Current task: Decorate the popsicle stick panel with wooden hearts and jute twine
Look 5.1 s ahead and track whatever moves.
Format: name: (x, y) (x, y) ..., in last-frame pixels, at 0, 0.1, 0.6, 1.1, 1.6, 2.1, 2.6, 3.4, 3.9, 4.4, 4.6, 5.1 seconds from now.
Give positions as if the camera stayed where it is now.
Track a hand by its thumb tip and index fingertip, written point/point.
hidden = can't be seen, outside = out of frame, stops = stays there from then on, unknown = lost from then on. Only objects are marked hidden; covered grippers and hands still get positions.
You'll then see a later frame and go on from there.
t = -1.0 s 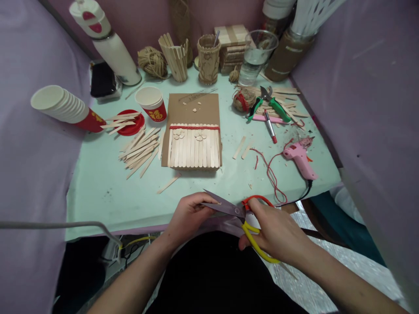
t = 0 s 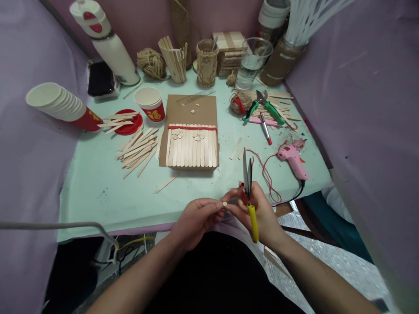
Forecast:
scissors with red and yellow handles: (249, 197) (251, 197) (245, 197) (237, 206) (237, 208) (238, 209) (257, 193) (247, 196) (235, 202) (234, 205) stops
left hand: (225, 203)/(227, 211) (224, 202)/(227, 210) (221, 198)/(220, 201) (213, 202)/(216, 200) (214, 202)/(217, 202) (215, 202)/(219, 204) (224, 199)/(224, 203) (226, 203)/(224, 211) (218, 196)/(217, 196) stops
right hand: (224, 205)/(238, 196) (227, 203)/(238, 193) (228, 217)/(243, 197) (232, 231)/(245, 209) (234, 227)/(245, 211) (238, 222)/(247, 213) (232, 204)/(248, 196) (227, 207)/(240, 198) (230, 221)/(240, 203) (232, 223)/(239, 207) (231, 224)/(239, 208) (232, 222)/(240, 211)

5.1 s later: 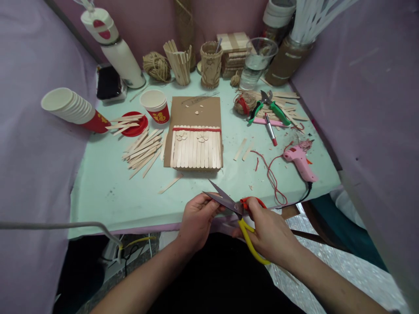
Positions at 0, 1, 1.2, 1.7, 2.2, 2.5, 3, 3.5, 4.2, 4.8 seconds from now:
scissors with red and yellow handles: (238, 208) (240, 210) (240, 210) (241, 213) (254, 202) (252, 200) (255, 196) (240, 206) (240, 209) (254, 197)
left hand: (223, 197)/(222, 198) (219, 202)/(220, 202) (219, 204)/(221, 204) (220, 205)/(221, 205) (227, 206)/(224, 209) (229, 207)/(228, 210) (230, 204)/(230, 208) (219, 202)/(220, 200) (220, 202)/(222, 203) (228, 202)/(226, 205)
right hand: (236, 224)/(245, 212) (235, 237)/(247, 213) (234, 237)/(247, 214) (237, 234)/(247, 216) (235, 213)/(250, 207) (227, 209)/(240, 201) (230, 203)/(243, 197) (233, 232)/(245, 208) (235, 232)/(249, 213) (237, 212)/(255, 206)

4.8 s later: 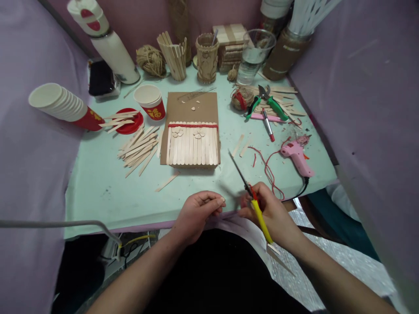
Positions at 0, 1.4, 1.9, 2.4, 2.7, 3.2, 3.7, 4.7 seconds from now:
scissors with red and yellow handles: (251, 194) (250, 196) (246, 194) (239, 205) (240, 205) (240, 209) (241, 210) (252, 194)
left hand: (225, 198)/(223, 202) (229, 202)/(227, 207) (227, 197)/(223, 200) (214, 203)/(218, 200) (213, 205)/(219, 201) (215, 206)/(220, 205) (216, 206)/(220, 206) (230, 202)/(228, 212)
right hand: (234, 208)/(252, 202) (229, 205)/(243, 196) (228, 217)/(244, 196) (235, 234)/(246, 206) (236, 235)/(248, 209) (239, 231)/(248, 213) (242, 228)/(248, 215) (230, 201)/(241, 194)

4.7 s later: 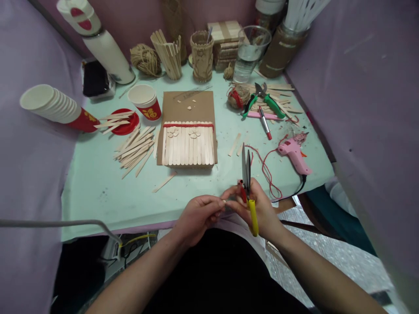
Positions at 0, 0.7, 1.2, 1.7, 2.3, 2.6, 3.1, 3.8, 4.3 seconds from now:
scissors with red and yellow handles: (248, 193) (232, 201) (232, 201) (234, 201) (236, 203) (236, 205) (237, 207) (246, 191) (251, 191)
left hand: (227, 202)/(225, 212) (211, 195)/(211, 193) (212, 194)/(213, 193) (214, 194)/(215, 194) (215, 196)/(215, 200) (211, 199)/(215, 198) (213, 200)/(216, 202) (224, 198)/(224, 206) (224, 198)/(225, 205)
right hand: (226, 201)/(238, 193) (228, 218)/(242, 203) (231, 216)/(241, 205) (229, 222)/(242, 205) (233, 218)/(243, 205) (231, 228)/(244, 207) (234, 224)/(245, 209) (222, 203)/(239, 194) (222, 200)/(239, 188)

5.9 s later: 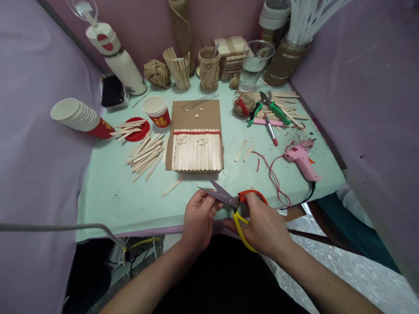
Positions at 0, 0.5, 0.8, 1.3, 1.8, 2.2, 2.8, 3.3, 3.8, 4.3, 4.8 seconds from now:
scissors with red and yellow handles: (234, 203) (234, 205) (234, 206) (237, 208) (244, 207) (247, 206) (246, 167) (243, 162) stops
small wooden heart piece: hidden hidden hidden hidden (218, 195) (218, 195) (182, 172) (223, 183) (236, 181) (245, 186) (240, 186)
left hand: (218, 191)/(216, 193) (217, 192)/(217, 194) (217, 193)/(217, 195) (219, 195)/(218, 197) (220, 193)/(220, 196) (219, 193)/(218, 197) (184, 171)/(183, 173) (228, 182)/(224, 188) (243, 181)/(239, 182) (249, 187)/(244, 188) (244, 183)/(241, 191)
right hand: (231, 215)/(242, 204) (231, 216)/(241, 207) (232, 218)/(241, 208) (235, 216)/(245, 209) (238, 223)/(254, 215) (240, 221)/(254, 215) (248, 182)/(255, 175) (235, 188)/(232, 179) (248, 183)/(243, 182) (250, 187)/(241, 184) (247, 186)/(239, 187)

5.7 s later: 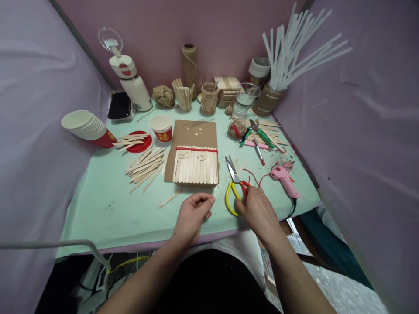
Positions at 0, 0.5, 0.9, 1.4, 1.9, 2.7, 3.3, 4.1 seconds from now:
scissors with red and yellow handles: (236, 180) (250, 195) (234, 218) (233, 217) (233, 218) (234, 220) stops
left hand: (218, 198)/(213, 199) (216, 200)/(213, 201) (212, 206)/(211, 206) (212, 208)/(212, 209) (211, 209)/(212, 211) (214, 209)/(213, 210) (217, 211)/(215, 213) (215, 213)/(216, 212)
right hand: (239, 199)/(244, 195) (245, 217)/(253, 200) (232, 236)/(239, 215) (234, 232)/(239, 218) (234, 232)/(238, 221) (233, 235)/(239, 222) (239, 234)/(242, 223) (238, 235)/(242, 222)

